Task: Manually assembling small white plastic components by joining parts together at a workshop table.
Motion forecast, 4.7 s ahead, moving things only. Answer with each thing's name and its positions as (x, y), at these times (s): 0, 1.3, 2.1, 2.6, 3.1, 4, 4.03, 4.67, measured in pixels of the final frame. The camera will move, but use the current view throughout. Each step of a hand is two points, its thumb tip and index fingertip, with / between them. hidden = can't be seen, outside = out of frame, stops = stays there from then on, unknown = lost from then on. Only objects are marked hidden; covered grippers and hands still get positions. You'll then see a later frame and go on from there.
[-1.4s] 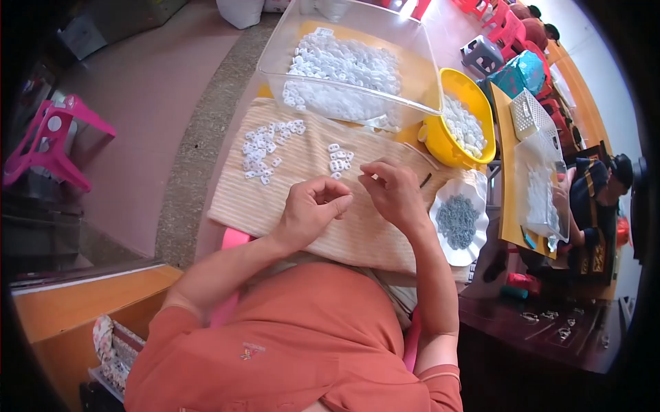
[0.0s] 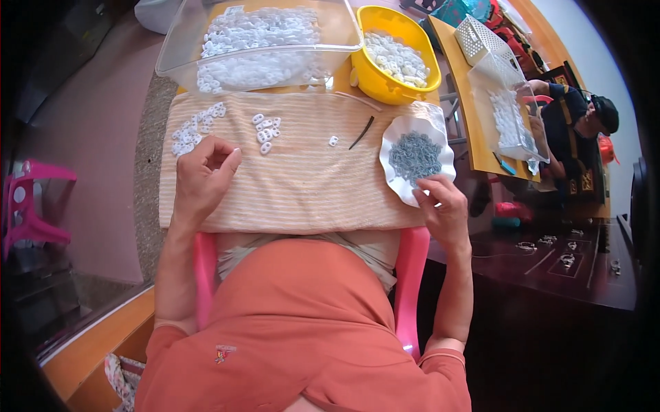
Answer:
white plastic clip half: (237, 150) (294, 178) (298, 185) (298, 186) (297, 187) (294, 182) (293, 182) (261, 154)
small metal spring: hidden (314, 188) (305, 185) (304, 186) (303, 187) (299, 180) (298, 180) hidden
left hand: (236, 154)/(230, 154) (289, 182)/(295, 171) (291, 186)/(299, 179) (293, 187)/(301, 178) (293, 189)/(300, 180) (290, 187)/(296, 178) (290, 186)/(295, 177) (255, 159)/(260, 149)
right hand: (420, 192)/(422, 182) (326, 185)/(320, 179) (310, 185)/(305, 180) (310, 185)/(304, 181) (307, 187)/(303, 183) (308, 183)/(304, 181) (308, 182)/(304, 180) (274, 155)/(279, 146)

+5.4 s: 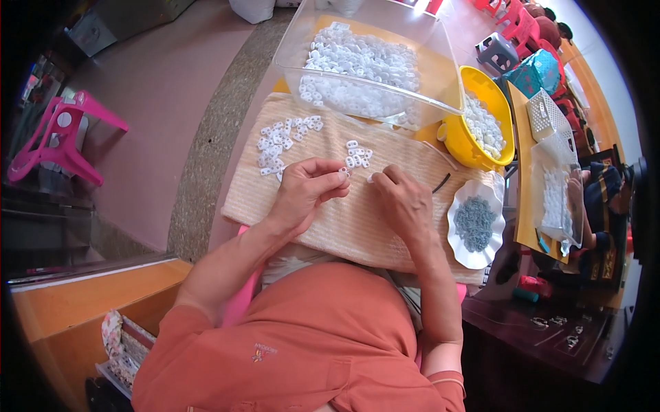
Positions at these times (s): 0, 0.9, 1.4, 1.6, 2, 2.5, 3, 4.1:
white plastic clip half: (344, 172) (349, 179) (355, 188) (363, 195) stops
white plastic clip half: (370, 179) (371, 188) (371, 189) (373, 193) (377, 198) (378, 199) (377, 199) (384, 202)
left hand: (340, 174)/(343, 168) (345, 179)/(349, 173) (350, 188)/(355, 181) (357, 196)/(362, 190) (361, 200)/(366, 193) stops
right hand: (380, 187)/(379, 183) (367, 191)/(367, 180) (372, 196)/(372, 183) (376, 200)/(374, 186) (380, 204)/(377, 189) (381, 204)/(378, 189) (380, 204)/(378, 189) (386, 208)/(382, 197)

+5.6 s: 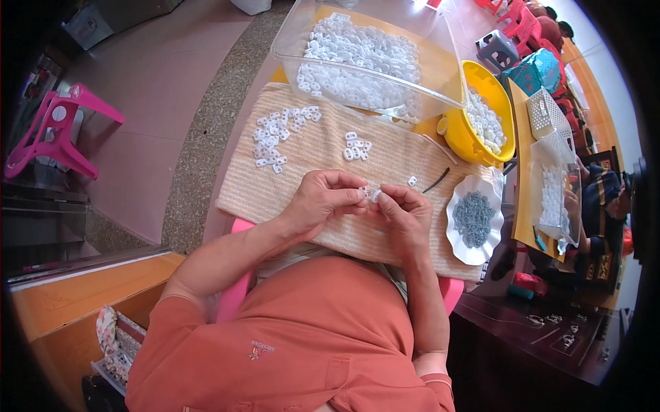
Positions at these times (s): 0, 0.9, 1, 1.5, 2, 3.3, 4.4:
white plastic clip half: (365, 191) (368, 197) (368, 198) (368, 202) (368, 202) (375, 207) (377, 207)
left hand: (358, 192)/(363, 185) (362, 199)/(368, 192) (363, 200)/(368, 193) (364, 202)/(369, 196) (364, 202)/(370, 196) (369, 205)/(369, 203) (369, 206)/(366, 206)

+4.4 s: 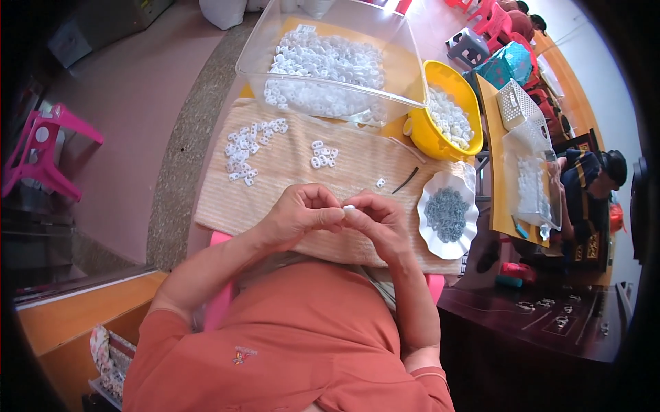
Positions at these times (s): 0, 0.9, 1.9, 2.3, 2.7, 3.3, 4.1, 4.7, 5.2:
white plastic clip half: hidden hidden (288, 157) (306, 171) (314, 177) (324, 191) (347, 199) (355, 204) (358, 204)
small metal spring: hidden hidden hidden hidden hidden hidden hidden (387, 205) (364, 201)
left hand: (339, 210)/(337, 211) (260, 155)/(255, 150) (289, 164)/(285, 160) (303, 175)/(301, 172) (312, 183)/(311, 177) (321, 194)/(320, 189) (346, 204)/(350, 193) (351, 205)/(354, 199) (353, 205)/(358, 198)
right hand: (351, 211)/(346, 205) (436, 191)/(438, 184) (439, 237)/(443, 230) (425, 236)/(433, 227) (421, 236)/(429, 229) (421, 232)/(425, 231) (440, 229)/(442, 227) (391, 209)/(388, 205) (367, 206)/(363, 200)

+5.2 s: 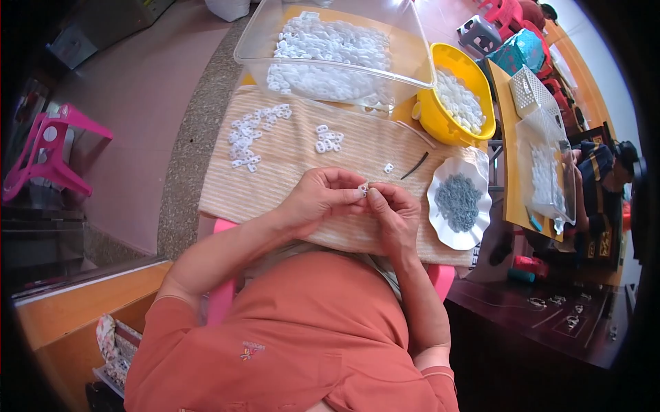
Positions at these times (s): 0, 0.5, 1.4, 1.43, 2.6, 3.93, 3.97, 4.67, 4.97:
white plastic clip half: (363, 190) (365, 190) (363, 194) (363, 194) (363, 195) (350, 182) (351, 182) (354, 189) (353, 188)
left hand: (357, 191)/(363, 184) (357, 191)/(363, 186) (357, 195)/(363, 189) (357, 195)/(363, 189) (359, 196)/(364, 190) (342, 185)/(348, 178) (342, 185)/(348, 178) (347, 192)/(353, 186) (347, 190)/(353, 184)
right hand: (372, 192)/(368, 186) (374, 192)/(369, 186) (373, 195)/(368, 191) (373, 196)/(368, 192) (371, 197)/(366, 194) (341, 157)/(336, 143) (338, 156)/(333, 141) (323, 154)/(326, 146) (326, 160)/(327, 153)

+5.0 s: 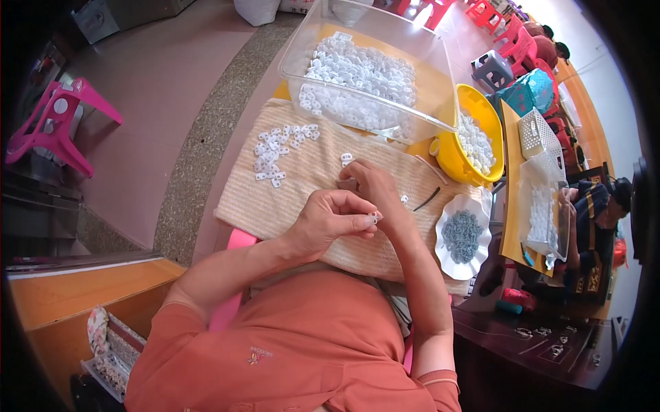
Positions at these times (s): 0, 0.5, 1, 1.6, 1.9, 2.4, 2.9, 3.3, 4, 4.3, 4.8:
white plastic clip half: hidden hidden hidden (388, 204) (385, 213) (381, 215) stops
left hand: (370, 218)/(375, 213) (367, 217)/(372, 210) (364, 212)/(369, 206) (362, 207)/(366, 203) (365, 212)/(368, 207) (365, 216)/(369, 210) unknown
right hand: (346, 185)/(348, 177) (395, 193)/(392, 188) (386, 196)/(383, 189) (385, 212)/(388, 198) (381, 221)/(384, 204) (379, 222)/(380, 205) stops

